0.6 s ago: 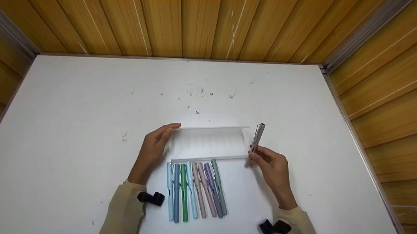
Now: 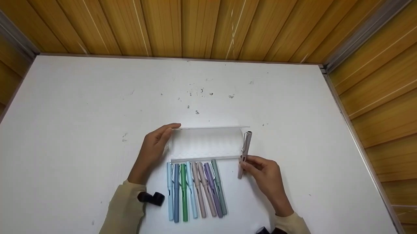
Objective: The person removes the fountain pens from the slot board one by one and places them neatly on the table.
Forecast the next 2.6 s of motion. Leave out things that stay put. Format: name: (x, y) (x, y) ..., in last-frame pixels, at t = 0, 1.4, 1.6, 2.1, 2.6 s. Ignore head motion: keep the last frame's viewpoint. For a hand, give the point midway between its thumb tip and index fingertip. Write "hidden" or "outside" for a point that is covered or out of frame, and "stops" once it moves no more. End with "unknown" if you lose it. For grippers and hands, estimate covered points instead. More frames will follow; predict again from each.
grey-pink fountain pen: (244, 155) (233, 177) (232, 180) (229, 185) (228, 185)
right hand: (245, 162) (237, 186) (236, 189) (233, 196) (232, 197)

